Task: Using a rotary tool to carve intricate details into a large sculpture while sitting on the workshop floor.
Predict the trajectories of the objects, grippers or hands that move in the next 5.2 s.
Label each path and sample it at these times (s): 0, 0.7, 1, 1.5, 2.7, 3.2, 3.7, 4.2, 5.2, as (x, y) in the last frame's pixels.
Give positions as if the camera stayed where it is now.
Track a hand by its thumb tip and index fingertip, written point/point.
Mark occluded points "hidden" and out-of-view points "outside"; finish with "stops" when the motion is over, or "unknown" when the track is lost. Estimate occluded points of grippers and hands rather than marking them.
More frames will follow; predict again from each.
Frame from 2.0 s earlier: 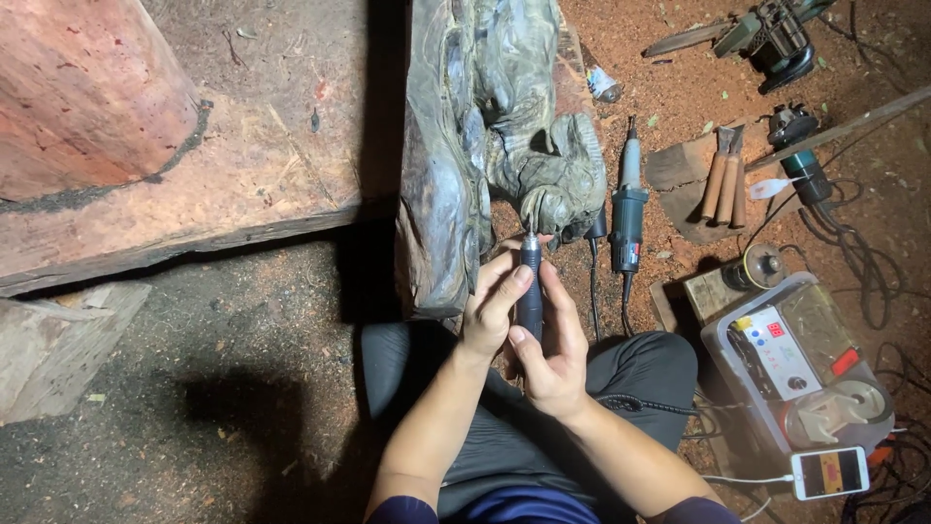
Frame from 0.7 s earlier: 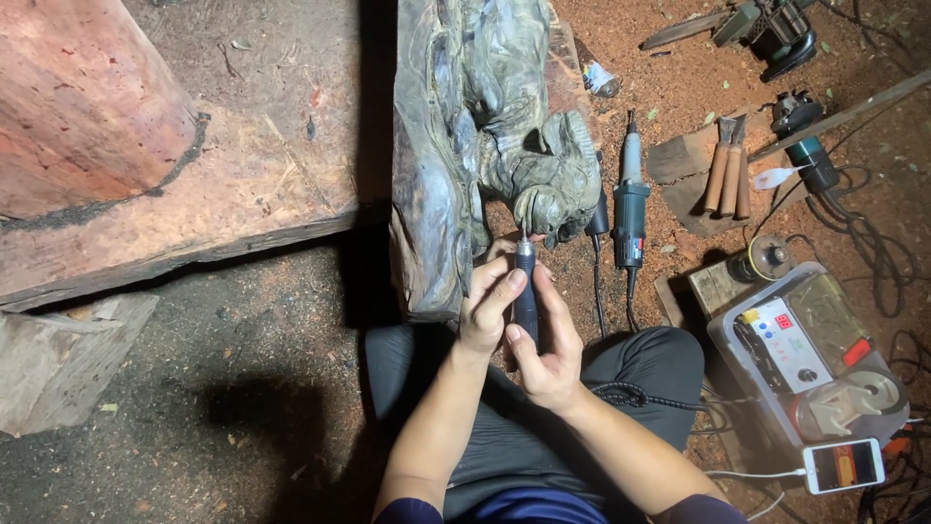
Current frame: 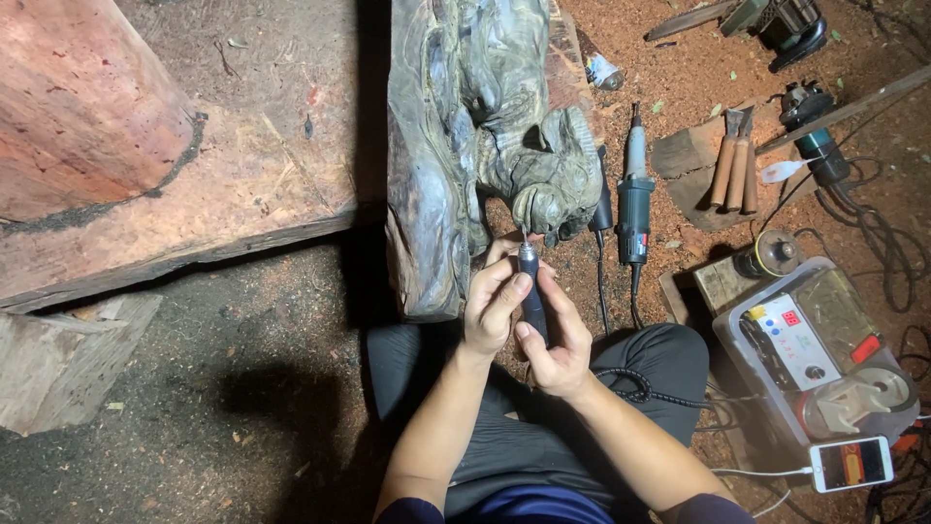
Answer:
slim black rotary carving handpiece: (531, 290) (533, 290) (535, 290) (538, 290) (536, 285) (542, 282) (552, 293) (543, 287) (535, 290)
left hand: (531, 273)/(549, 280) (530, 277)/(555, 271) (534, 278)/(557, 268) (534, 277)/(555, 268) (530, 274)/(557, 263) (531, 271)/(556, 257) (537, 281)/(559, 265) (541, 279)/(564, 262) (536, 279)/(559, 269)
right hand: (518, 326)/(543, 274) (525, 319)/(545, 267) (530, 320)/(548, 268) (536, 318)/(549, 270) (531, 320)/(543, 272) (540, 311)/(544, 270) (543, 317)/(544, 282) (537, 317)/(553, 267) (522, 321)/(548, 275)

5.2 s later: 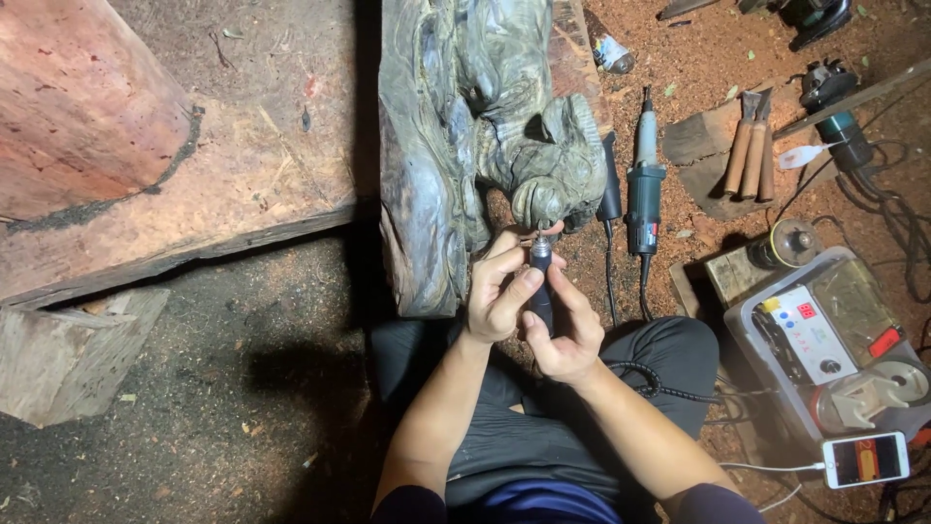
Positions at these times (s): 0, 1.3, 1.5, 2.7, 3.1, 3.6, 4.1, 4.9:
left hand: (540, 274)/(565, 262) (538, 276)/(563, 266) (538, 275)/(562, 267) (538, 276)/(563, 265) (537, 269)/(563, 259) (545, 281)/(569, 264) (534, 267)/(555, 255) (550, 262)/(561, 243)
right hand: (527, 315)/(553, 269) (524, 313)/(556, 267) (522, 314)/(556, 267) (525, 312)/(550, 266) (524, 313)/(550, 266) (525, 321)/(553, 276) (524, 299)/(546, 256) (528, 289)/(546, 252)

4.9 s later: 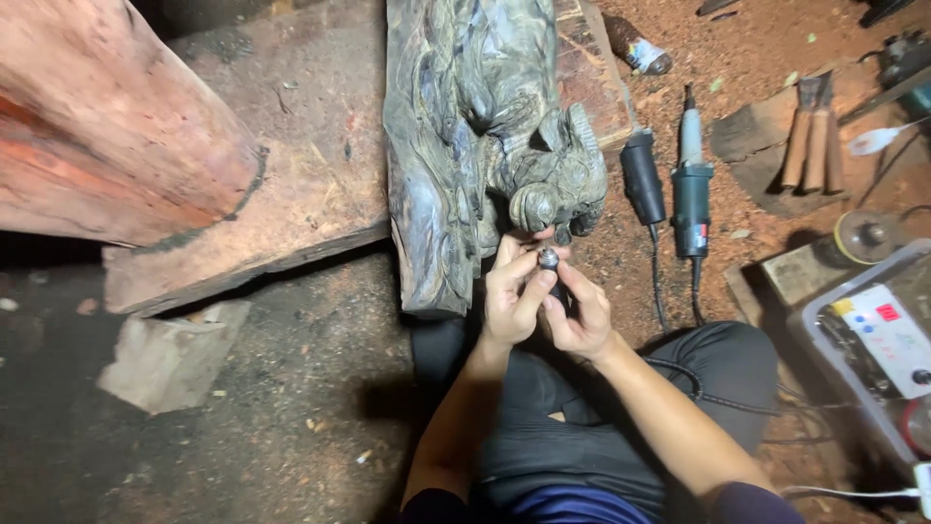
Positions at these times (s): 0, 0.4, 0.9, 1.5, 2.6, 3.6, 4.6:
slim black rotary carving handpiece: (553, 284) (556, 273) (569, 278) (566, 275) (561, 278) (573, 283) (579, 280)
left hand: (552, 271)/(567, 252) (554, 261)/(565, 244) (561, 266)/(567, 247) (562, 262)/(569, 244) (560, 264)/(568, 247) (582, 268)/(583, 250) (582, 267)/(582, 246)
right hand: (543, 298)/(558, 261) (546, 286)/(553, 252) (559, 285)/(561, 253) (554, 281)/(560, 249) (545, 289)/(553, 256) (557, 297)/(570, 261) (570, 297)/(579, 255)

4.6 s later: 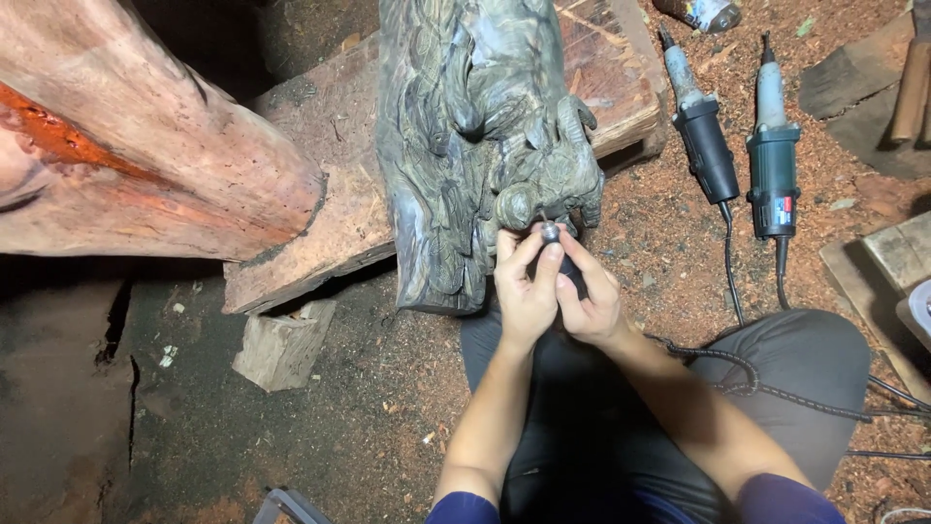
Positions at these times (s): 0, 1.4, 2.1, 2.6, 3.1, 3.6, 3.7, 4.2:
left hand: (561, 248)/(562, 227) (555, 245)/(569, 235) (548, 228)/(564, 228) (547, 227)/(562, 229) (546, 235)/(563, 226) (546, 234)/(560, 227) (546, 238)/(563, 227) (539, 242)/(559, 250)
right hand: (558, 277)/(562, 237) (577, 280)/(582, 238) (569, 274)/(568, 233) (566, 274)/(565, 233) (563, 274)/(559, 233) (562, 273)/(559, 228) (564, 276)/(562, 232) (553, 280)/(567, 235)

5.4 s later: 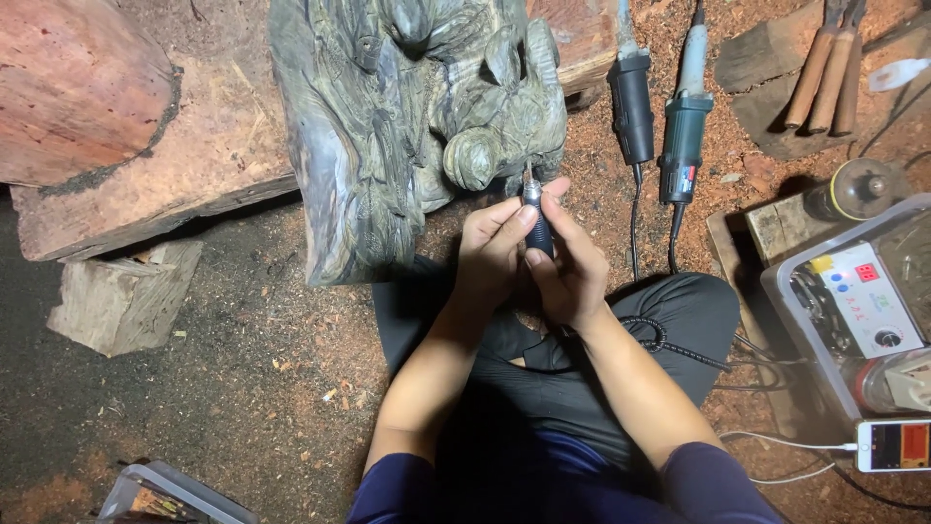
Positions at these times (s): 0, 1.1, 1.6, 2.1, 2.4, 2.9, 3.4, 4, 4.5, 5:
slim black rotary carving handpiece: (537, 226) (536, 228) (541, 230) (541, 229) (542, 232) (564, 261) (636, 236) (615, 272) (570, 285) (553, 268)
left hand: (535, 212)/(555, 199) (539, 205)/(555, 228) (540, 208)/(558, 221) (542, 206)/(559, 218) (542, 207)/(560, 221) (564, 257)/(577, 238) (467, 288)/(450, 275) (501, 291)/(503, 279) (566, 267)/(575, 260) (557, 247)/(564, 254)
right hand: (524, 248)/(544, 196) (537, 250)/(550, 201) (538, 255)/(549, 206) (539, 252)/(552, 202) (540, 253)/(550, 203) (557, 286)/(577, 226) (616, 252)/(612, 241) (617, 288)/(622, 247) (567, 320)/(580, 257) (552, 301)/(563, 242)

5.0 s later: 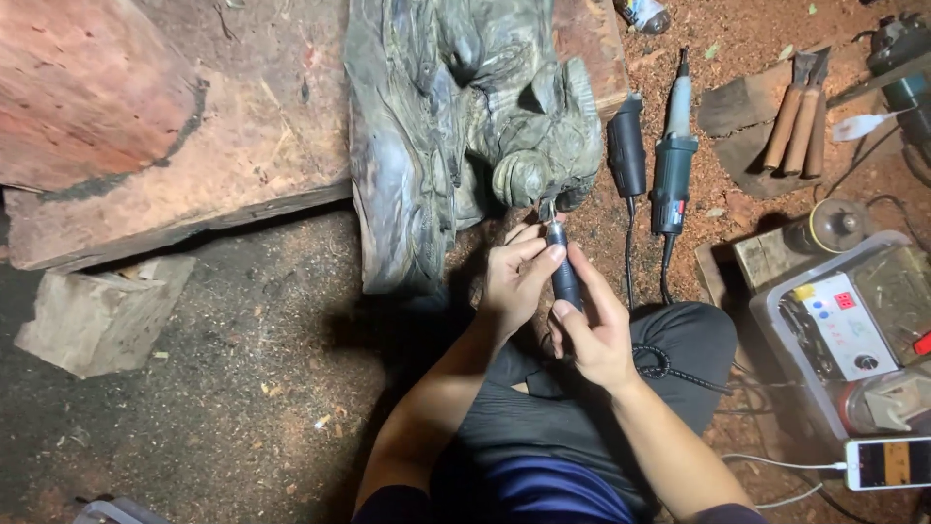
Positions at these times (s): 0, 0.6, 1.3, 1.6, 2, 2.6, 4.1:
slim black rotary carving handpiece: (563, 271) (571, 280) (567, 271) (571, 277) (561, 271) (576, 286) (573, 282)

